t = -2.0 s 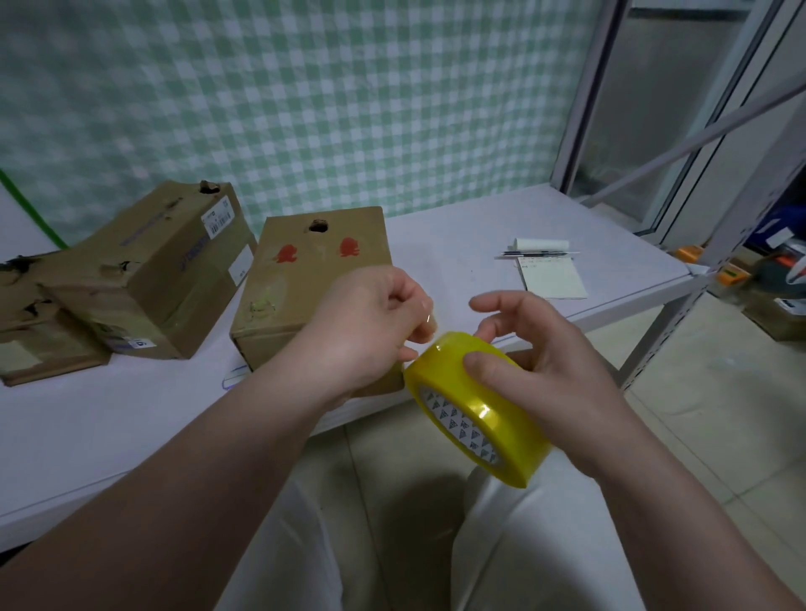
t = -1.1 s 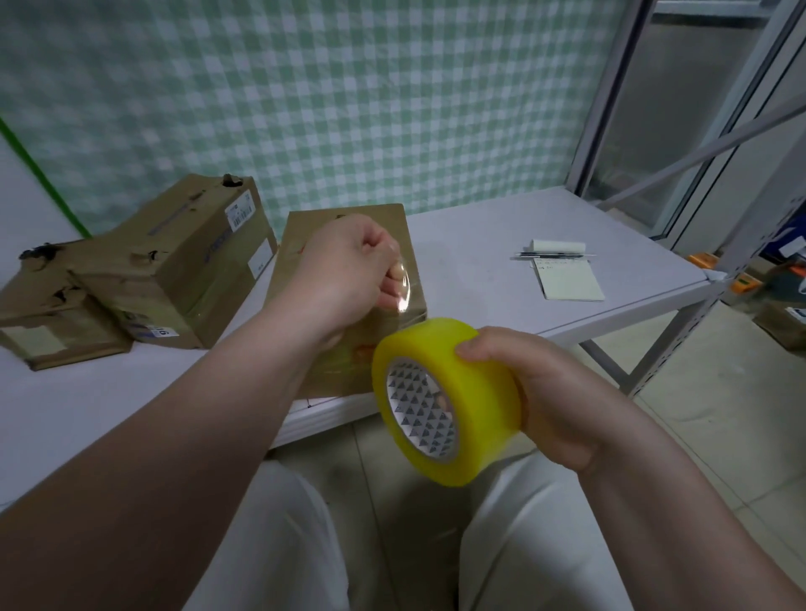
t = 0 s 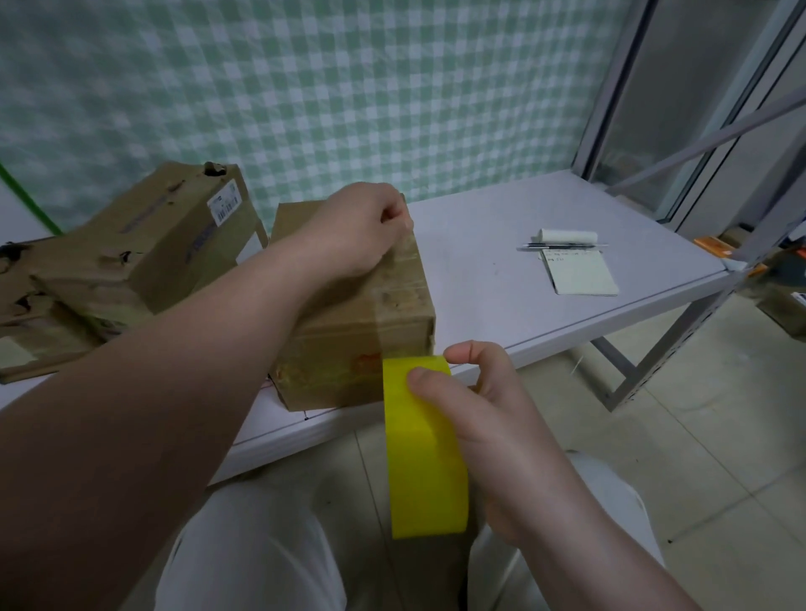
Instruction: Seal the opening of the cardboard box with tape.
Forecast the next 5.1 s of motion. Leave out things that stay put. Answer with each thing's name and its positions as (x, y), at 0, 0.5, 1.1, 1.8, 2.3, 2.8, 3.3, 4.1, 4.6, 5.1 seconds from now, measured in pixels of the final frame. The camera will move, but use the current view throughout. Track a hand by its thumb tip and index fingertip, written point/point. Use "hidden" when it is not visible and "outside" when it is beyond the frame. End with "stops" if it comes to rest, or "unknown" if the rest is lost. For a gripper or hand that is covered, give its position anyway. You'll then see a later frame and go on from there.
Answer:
yellow packing tape roll: (424, 447) (421, 439) (426, 442) (433, 437) (421, 430) (429, 444) (429, 434) (390, 400) (338, 373) (339, 375)
small pink box cutter: hidden hidden hidden (267, 382) hidden hidden hidden hidden hidden (231, 354)
left hand: (408, 209)/(408, 225) (411, 237)/(410, 248) (422, 235)/(433, 221) (411, 303)/(435, 260) (438, 306)/(451, 264) (441, 314)/(450, 261) (442, 317)/(446, 249) (360, 263)/(359, 227) (273, 382)/(260, 357) (248, 347)/(252, 328)
right hand: (408, 368)/(438, 349) (413, 373)/(435, 353) (407, 380)/(434, 361) (415, 370)/(441, 361) (413, 384)/(425, 390) (426, 375)/(421, 412) (427, 356)/(422, 369) (387, 354)/(385, 361) (334, 331)/(335, 342) (352, 328)/(327, 321)

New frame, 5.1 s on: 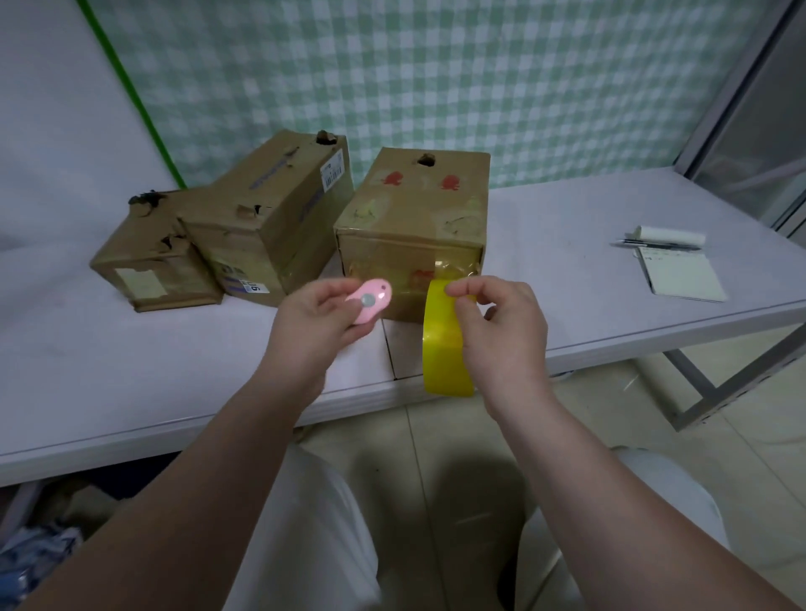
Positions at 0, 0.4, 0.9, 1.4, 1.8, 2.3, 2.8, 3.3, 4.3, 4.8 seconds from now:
yellow packing tape roll: (447, 338) (449, 349) (452, 339) (439, 348) (442, 359) (454, 367) (434, 364) (436, 363) (426, 361) (414, 367)
small pink box cutter: (369, 300) (461, 289) (510, 178) (479, 200) (517, 210) (461, 217) (477, 234) (489, 250) (463, 274) (486, 285)
left hand: (359, 302)/(364, 285) (437, 284)/(437, 280) (460, 288)/(465, 286) (465, 292)/(464, 294) (456, 288)/(450, 296) (446, 303)/(458, 308) (450, 299)/(453, 302) (448, 295)/(449, 297) (444, 295)/(447, 298) (440, 305)/(443, 311)
right hand: (462, 295)/(444, 284) (451, 283)/(444, 289) (495, 194)/(472, 196) (441, 252)/(450, 224) (478, 193)/(485, 203) (449, 188)/(442, 192) (472, 241)/(473, 190) (476, 257)/(480, 224) (452, 269)/(440, 267) (481, 283)/(470, 277)

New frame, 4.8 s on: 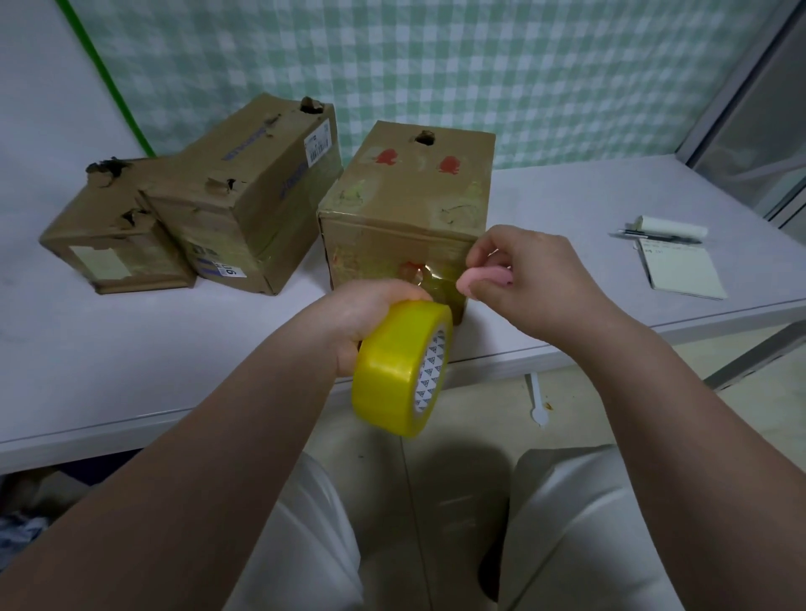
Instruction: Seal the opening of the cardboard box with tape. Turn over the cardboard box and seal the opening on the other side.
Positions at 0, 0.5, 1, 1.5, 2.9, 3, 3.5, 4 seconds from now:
yellow packing tape roll: (403, 367) (384, 386) (378, 376) (294, 347) (260, 332) stops
small pink box cutter: (485, 278) (456, 293) (430, 307) (405, 320) (403, 339) stops
left hand: (433, 299)/(435, 304) (430, 322)/(432, 313) (406, 311)/(415, 298) (316, 299)/(321, 279) (421, 197)/(422, 169) stops
right hand: (479, 276)/(467, 269) (422, 307)/(428, 323) (412, 286)/(418, 304) (397, 316)/(383, 306) (471, 157)/(491, 158) (474, 148)/(490, 159) (419, 263)/(487, 185) (424, 265)/(465, 209)

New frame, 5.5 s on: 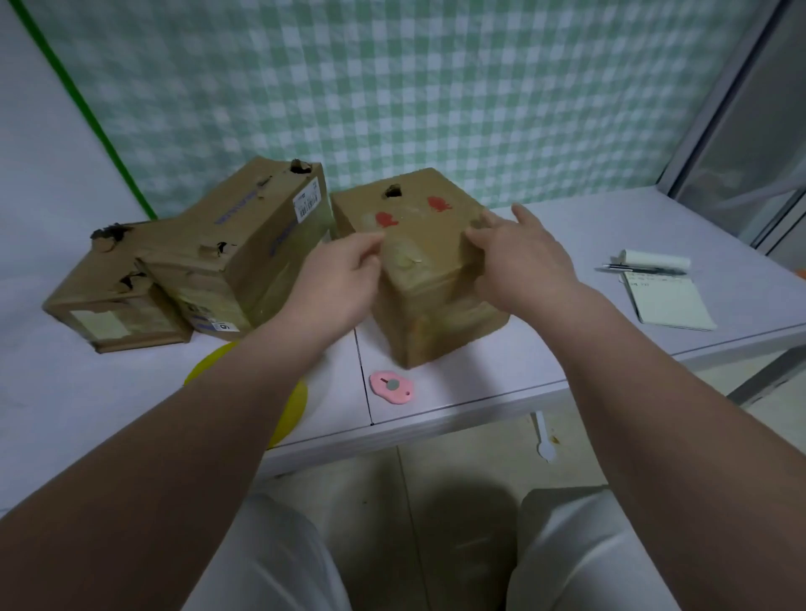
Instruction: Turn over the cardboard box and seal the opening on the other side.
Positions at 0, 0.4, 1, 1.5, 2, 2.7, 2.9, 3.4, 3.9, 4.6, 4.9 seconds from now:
cardboard box with red marks: (423, 262) (437, 255) (488, 266) (487, 277) (481, 292) stops
left hand: (369, 252)/(385, 226) (379, 222)/(392, 196) (455, 295)/(473, 294) (445, 255)/(452, 220) (452, 260)/(460, 257) (456, 260)/(458, 263) (456, 259)/(457, 262) (448, 275)/(456, 267) (455, 269)/(460, 266) (469, 250)/(454, 260) (449, 248)/(444, 265)
right hand: (484, 272)/(462, 235) (461, 285)/(470, 259) (460, 245)/(480, 238) (461, 268)/(475, 231) (479, 259)/(485, 261) (459, 253)/(477, 262) (461, 253)/(474, 264) (456, 262)/(469, 264) (469, 256)/(470, 263) (479, 259)/(475, 261) (481, 260)/(474, 262)

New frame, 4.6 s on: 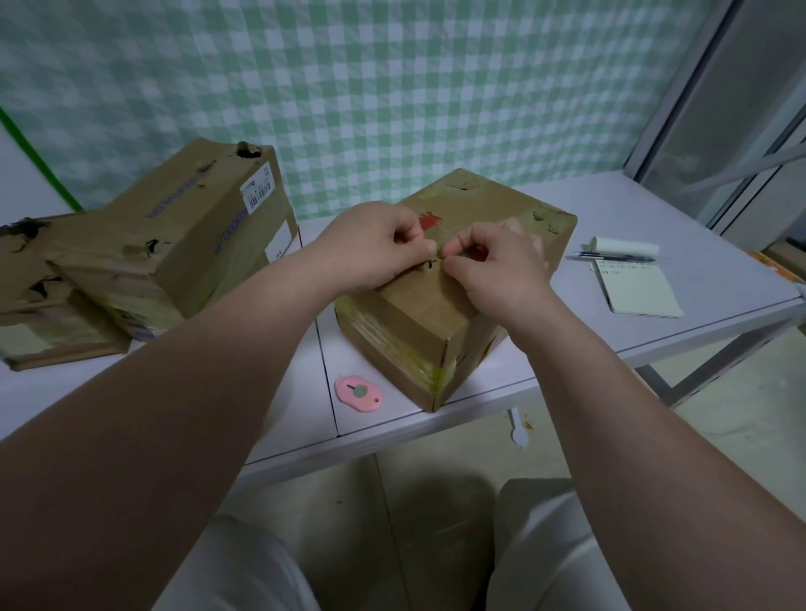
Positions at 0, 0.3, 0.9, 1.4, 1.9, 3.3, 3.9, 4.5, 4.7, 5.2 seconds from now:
cardboard box with red marks: (451, 286) (453, 286) (455, 287) (481, 314) (496, 329) stops
left hand: (438, 244)/(422, 255) (416, 242)/(411, 261) (421, 263)/(418, 273) (432, 284)/(433, 296) (398, 288)/(422, 288) (414, 301)/(419, 294) (424, 298)/(430, 290) (430, 304)/(434, 285) (434, 304)/(438, 288) (410, 297)/(422, 293)
right hand: (448, 253)/(444, 257) (451, 255)/(443, 258) (452, 256)/(444, 261) (456, 270)/(456, 277) (421, 293)/(413, 286) (411, 311)/(409, 314) (417, 303)/(427, 301) (436, 291)/(436, 282) (449, 291)/(440, 277) (434, 294)/(436, 280)

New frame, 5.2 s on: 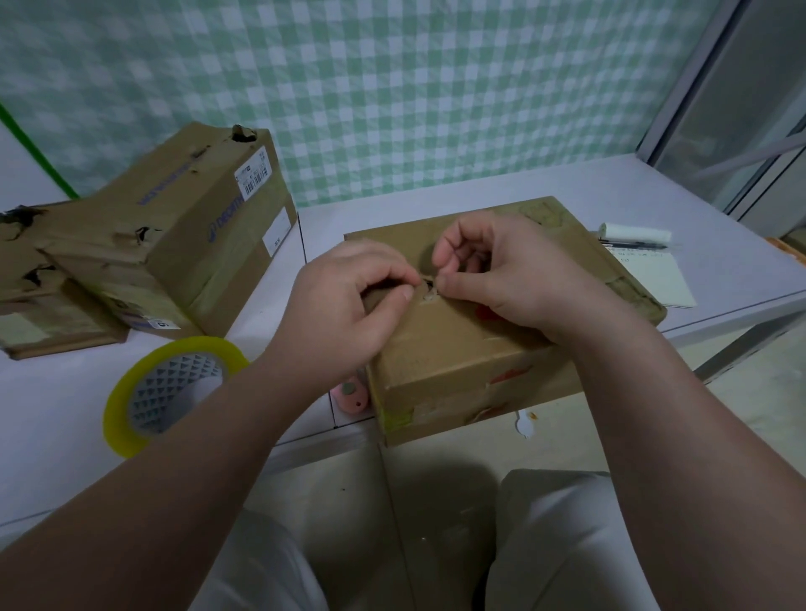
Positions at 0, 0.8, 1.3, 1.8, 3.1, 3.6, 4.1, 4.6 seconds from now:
cardboard box with red marks: (496, 317) (498, 318) (498, 318) (496, 320) (495, 320) (495, 321) (490, 317) (453, 298)
left hand: (406, 286)/(419, 282) (420, 277)/(434, 277) (430, 289)/(430, 296) (421, 290)/(423, 288) (424, 286)/(428, 284) (418, 310)/(433, 280) (356, 264)/(378, 220) (360, 283)/(379, 254)
right hand: (432, 283)/(433, 269) (434, 288)/(431, 276) (437, 287)/(431, 277) (440, 287)/(439, 269) (446, 287)/(440, 270) (439, 280)/(434, 274) (418, 262)/(428, 266) (447, 341)/(410, 250)

